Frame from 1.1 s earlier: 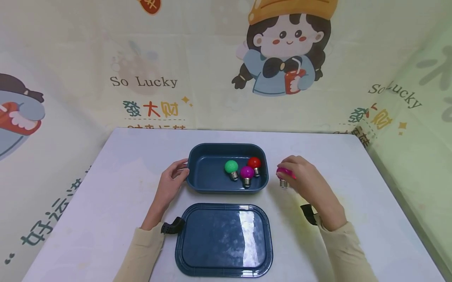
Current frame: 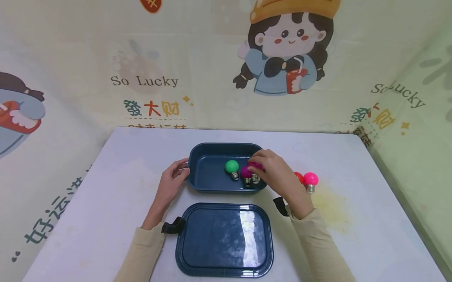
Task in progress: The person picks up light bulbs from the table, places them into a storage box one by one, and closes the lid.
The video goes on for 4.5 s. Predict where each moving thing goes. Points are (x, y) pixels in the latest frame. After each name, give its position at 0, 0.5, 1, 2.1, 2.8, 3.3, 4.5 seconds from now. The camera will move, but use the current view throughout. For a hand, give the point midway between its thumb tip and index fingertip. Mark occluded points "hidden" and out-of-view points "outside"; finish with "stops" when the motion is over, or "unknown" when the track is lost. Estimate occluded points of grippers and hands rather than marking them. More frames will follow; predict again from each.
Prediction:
purple light bulb: (256, 170) (244, 172) (236, 174) (229, 175) (230, 176) (227, 178) (220, 183)
right hand: (249, 169) (238, 172) (228, 175) (223, 177) (225, 176) (225, 175) (238, 174)

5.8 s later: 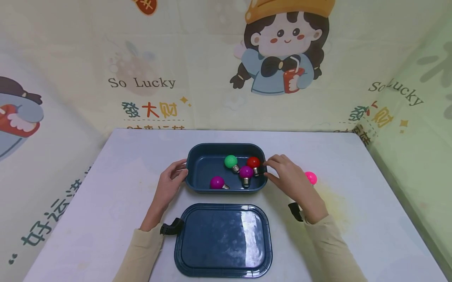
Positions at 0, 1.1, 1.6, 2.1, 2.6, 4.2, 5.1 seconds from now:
red light bulb: (294, 180) (294, 180) (293, 178) (293, 178) (292, 177) (276, 166) (258, 166)
right hand: (265, 173) (286, 176) (290, 180) (292, 182) (291, 181) (274, 171) (255, 169)

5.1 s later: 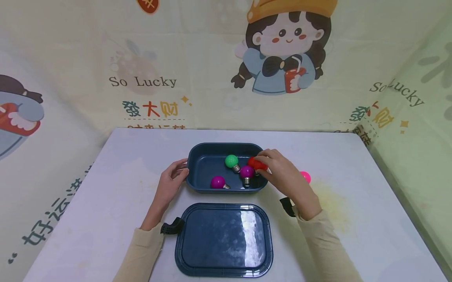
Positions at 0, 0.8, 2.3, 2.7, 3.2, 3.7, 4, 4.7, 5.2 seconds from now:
red light bulb: (260, 166) (245, 168) (231, 173) stops
right hand: (256, 168) (241, 172) (227, 176) (226, 177) (225, 177) (226, 177) (228, 176) (240, 174) (250, 175)

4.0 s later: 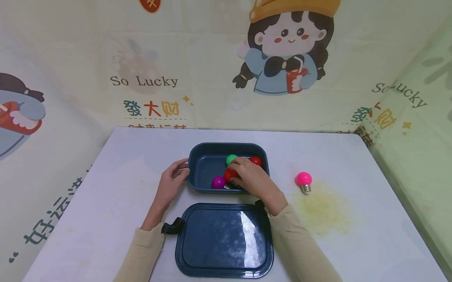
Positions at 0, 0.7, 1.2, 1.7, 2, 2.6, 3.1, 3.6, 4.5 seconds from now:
right hand: (229, 177) (241, 174) (251, 175) (260, 174) (266, 173) (279, 174) (290, 177) (298, 179) (300, 182)

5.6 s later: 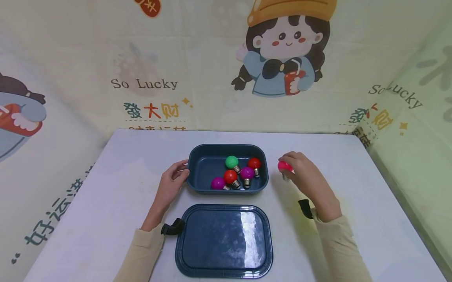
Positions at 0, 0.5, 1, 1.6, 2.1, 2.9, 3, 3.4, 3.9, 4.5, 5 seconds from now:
pink light bulb: (285, 168) (275, 164) (263, 164) (250, 164) (239, 165) (223, 165) (220, 166) (209, 168) (198, 171) (197, 174) (198, 176)
right hand: (283, 170) (271, 166) (260, 165) (245, 165) (234, 165) (218, 166) (215, 167) (204, 167) (193, 170) (191, 173) (193, 175)

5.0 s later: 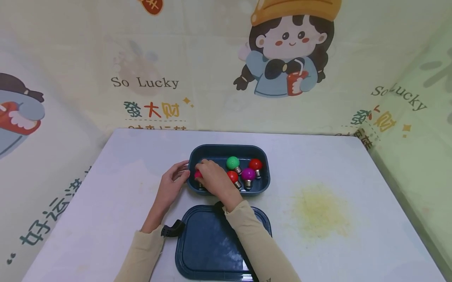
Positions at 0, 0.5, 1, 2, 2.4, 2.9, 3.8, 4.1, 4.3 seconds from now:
left hand: (188, 167) (188, 167) (187, 167) (181, 167) (179, 171) (179, 177) (181, 193) (183, 197) (184, 200)
right hand: (194, 176) (194, 175) (194, 172) (219, 172) (235, 173) (253, 179) (270, 196) (270, 202) (269, 206)

